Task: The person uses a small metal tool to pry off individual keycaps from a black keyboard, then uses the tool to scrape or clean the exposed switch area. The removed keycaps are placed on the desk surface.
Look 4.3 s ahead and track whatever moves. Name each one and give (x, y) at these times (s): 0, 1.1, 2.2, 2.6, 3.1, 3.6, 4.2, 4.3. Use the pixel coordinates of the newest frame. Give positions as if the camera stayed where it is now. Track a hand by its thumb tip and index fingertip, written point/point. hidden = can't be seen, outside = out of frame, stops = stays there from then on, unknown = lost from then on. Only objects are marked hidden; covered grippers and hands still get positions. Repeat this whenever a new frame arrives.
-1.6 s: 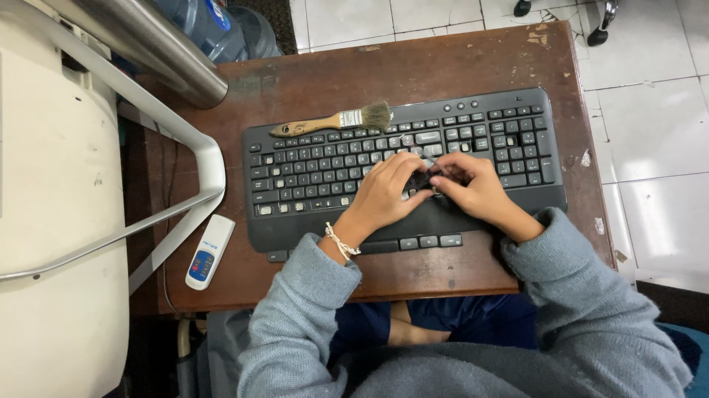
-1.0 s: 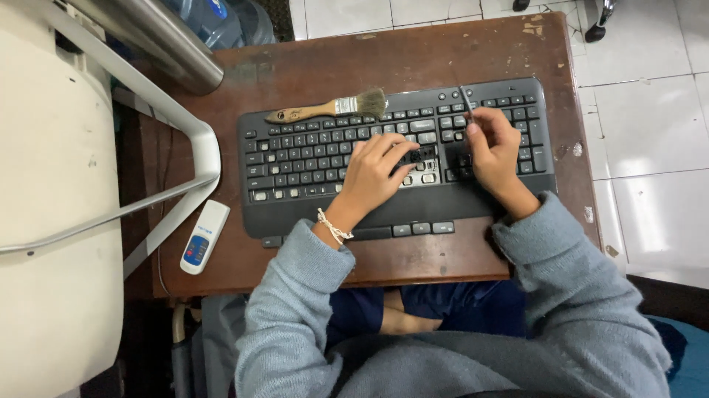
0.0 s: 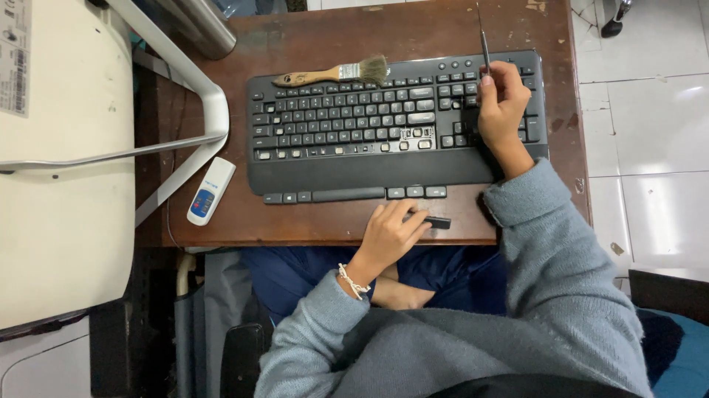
thin metal prying tool: (485, 53) (487, 54) (488, 50) (486, 51) (495, 52) (460, 86) (447, 99) (446, 99)
wide black Shift keycap: (433, 221) (429, 223) (432, 209) (431, 209) (431, 197) stops
left hand: (428, 221)/(424, 215) (412, 229)/(436, 231) (426, 210)/(431, 212) (427, 211)/(431, 215) (378, 167)/(375, 169) (388, 125)/(388, 113) (372, 102)/(368, 105) (371, 115)/(366, 114)
right hand: (489, 77)/(483, 73) (490, 78)/(484, 73) (493, 78)/(485, 74) (490, 78)/(485, 73) (496, 77)/(490, 63) (462, 89)/(458, 85) (463, 99)/(462, 97) (463, 98)/(462, 98)

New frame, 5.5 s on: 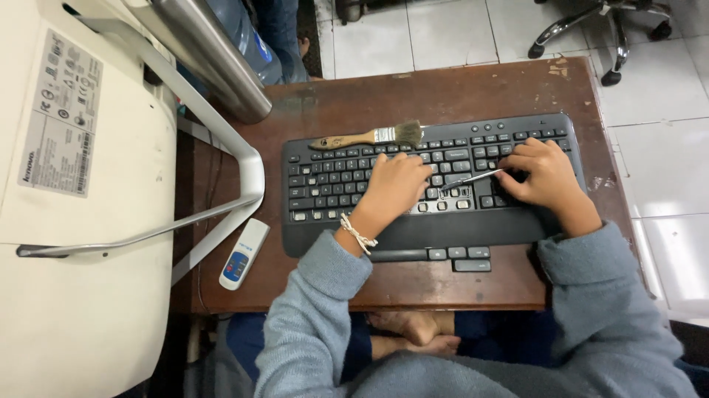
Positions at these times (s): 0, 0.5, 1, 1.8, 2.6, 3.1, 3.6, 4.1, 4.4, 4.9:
small black slash keycap: (432, 193) (432, 193) (436, 185) (439, 182) (442, 232) (444, 260) stops
left hand: (423, 185)/(426, 178) (433, 191)/(431, 178) (429, 194)/(429, 182) (440, 193)/(441, 175) (449, 276)/(447, 260) (441, 273)/(438, 260) (348, 261)/(339, 250) (355, 261)/(340, 250) (386, 263)/(386, 244) (395, 255)/(390, 243)
right hand: (496, 174)/(503, 169) (490, 171)/(498, 167) (486, 167)/(491, 168) (490, 166)/(497, 168) (491, 166)/(499, 170) (492, 166)/(499, 170) (490, 165)/(496, 168) (491, 166)/(498, 170) (492, 165)/(498, 169) (486, 169)/(487, 168)

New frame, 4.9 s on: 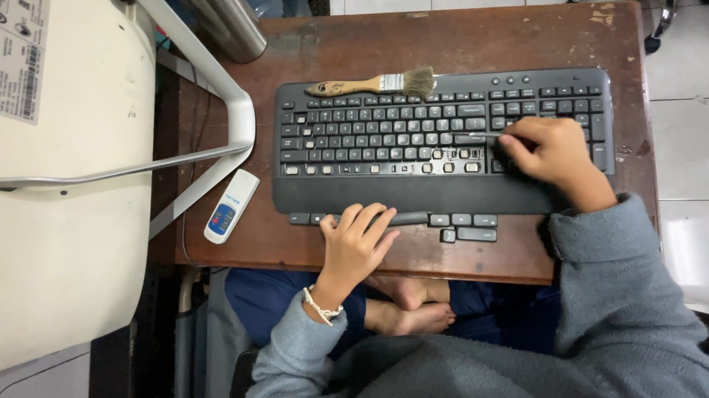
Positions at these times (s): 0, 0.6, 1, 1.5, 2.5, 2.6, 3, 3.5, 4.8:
thin metal prying tool: (496, 135) (484, 144) (483, 144) (479, 148) stops
small black period keycap: (424, 153) (424, 153) hidden hidden hidden hidden hidden (423, 241) (433, 233)
left hand: (396, 226)/(392, 213) (421, 162)/(420, 148) (424, 161)/(426, 148) (423, 159)/(423, 148) (422, 154)/(419, 147) (424, 149)/(420, 146) (426, 151)/(419, 153) (426, 252)/(422, 243) (442, 246)/(432, 235)
right hand: (505, 138)/(506, 137) (489, 148)/(493, 143) (487, 147)/(489, 143) (488, 145)/(489, 145) (481, 154)/(496, 154) (482, 153)/(497, 154) (485, 150)/(499, 155) stops

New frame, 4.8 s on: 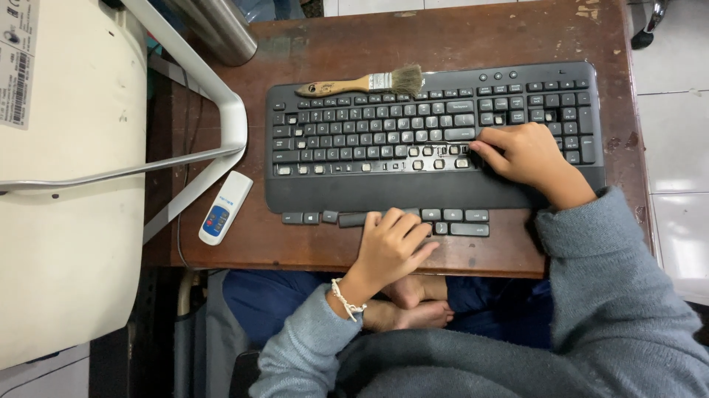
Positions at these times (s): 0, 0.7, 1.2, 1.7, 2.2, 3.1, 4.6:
thin metal prying tool: (469, 143) (461, 145) (457, 148) (449, 145) (447, 146) (447, 143) (429, 137)
small black comma keycap: (401, 150) (401, 150) hidden hidden hidden (412, 227) (408, 227)
left hand: (436, 242)/(425, 232) (387, 195)/(384, 192) (401, 162)/(402, 146) (399, 147)/(397, 146) (395, 146)/(395, 148) (407, 232)/(403, 226) (379, 159)/(379, 145)
right hand: (474, 144)/(486, 149) (468, 150)/(469, 142) (461, 151)/(465, 146) (453, 147)/(466, 148) (453, 146)/(468, 149) (454, 144)/(469, 148) (434, 140)/(443, 138)

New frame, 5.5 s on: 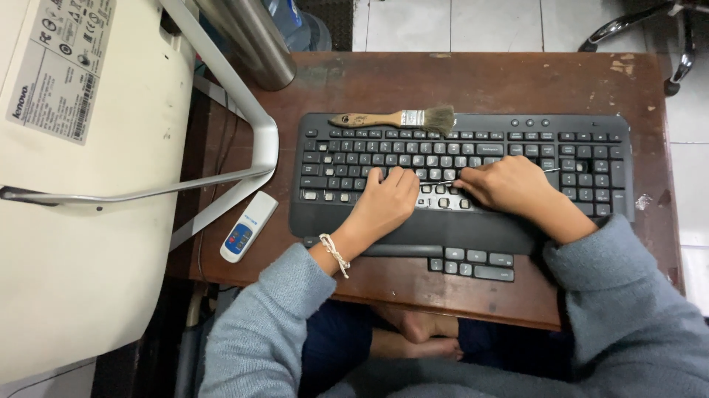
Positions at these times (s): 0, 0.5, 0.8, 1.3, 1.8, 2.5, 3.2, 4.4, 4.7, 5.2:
thin metal prying tool: (456, 182) (456, 181) (455, 182) (454, 180) (451, 180) (448, 184) (446, 186) (440, 184) stops
small black M keycap: hidden hidden (410, 243) (410, 273) (419, 268) stops
small black N keycap: (398, 187) (398, 187) (398, 187) (398, 187) (398, 187) (398, 187) hidden (392, 204) (396, 266) (398, 269)
left hand: (411, 184)/(409, 184) (408, 195)/(411, 177) (410, 256)/(411, 237) (408, 283)/(412, 261) (415, 272)/(414, 267) (395, 257)/(395, 245) (397, 199)/(397, 184) (401, 213)/(395, 195) (395, 274)/(393, 258) (408, 276)/(406, 258)
right hand: (459, 181)/(475, 183) (461, 183)/(477, 183) (461, 181)/(475, 183) (460, 182)/(474, 182) (459, 182)/(473, 184) (453, 188)/(467, 185) (447, 185)/(459, 187) stops

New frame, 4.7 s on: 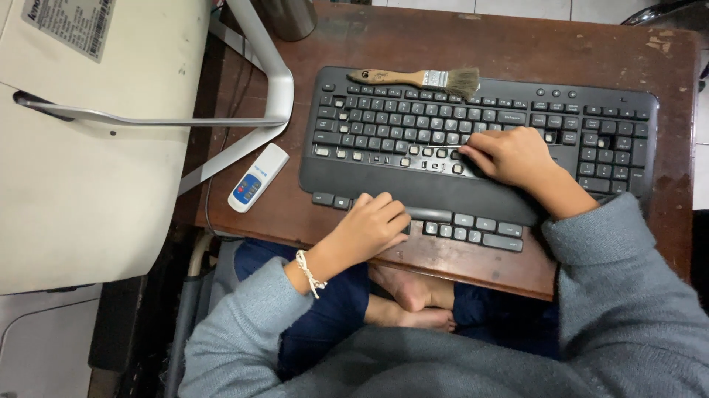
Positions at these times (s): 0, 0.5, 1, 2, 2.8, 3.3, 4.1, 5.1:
thin metal prying tool: (458, 147) (457, 147) (455, 140) (449, 138) (447, 140) (444, 141) (441, 142) (441, 134)
small black B keycap: (388, 145) (388, 145) (388, 145) (388, 145) (388, 145) hidden hidden (397, 229)
left hand: (405, 236)/(405, 219) (418, 237)/(419, 219) (387, 140)/(386, 137) (403, 160)/(400, 138) (400, 155)/(401, 147) (401, 142)/(396, 147) (398, 150)/(399, 142) (395, 236)/(394, 224)
right hand: (465, 147)/(480, 150) (462, 150)/(477, 151) (460, 145)/(466, 137) (453, 137)/(466, 139) (451, 138)/(463, 140) (449, 141)/(465, 138) (449, 140)/(461, 142) (448, 134)/(461, 135)

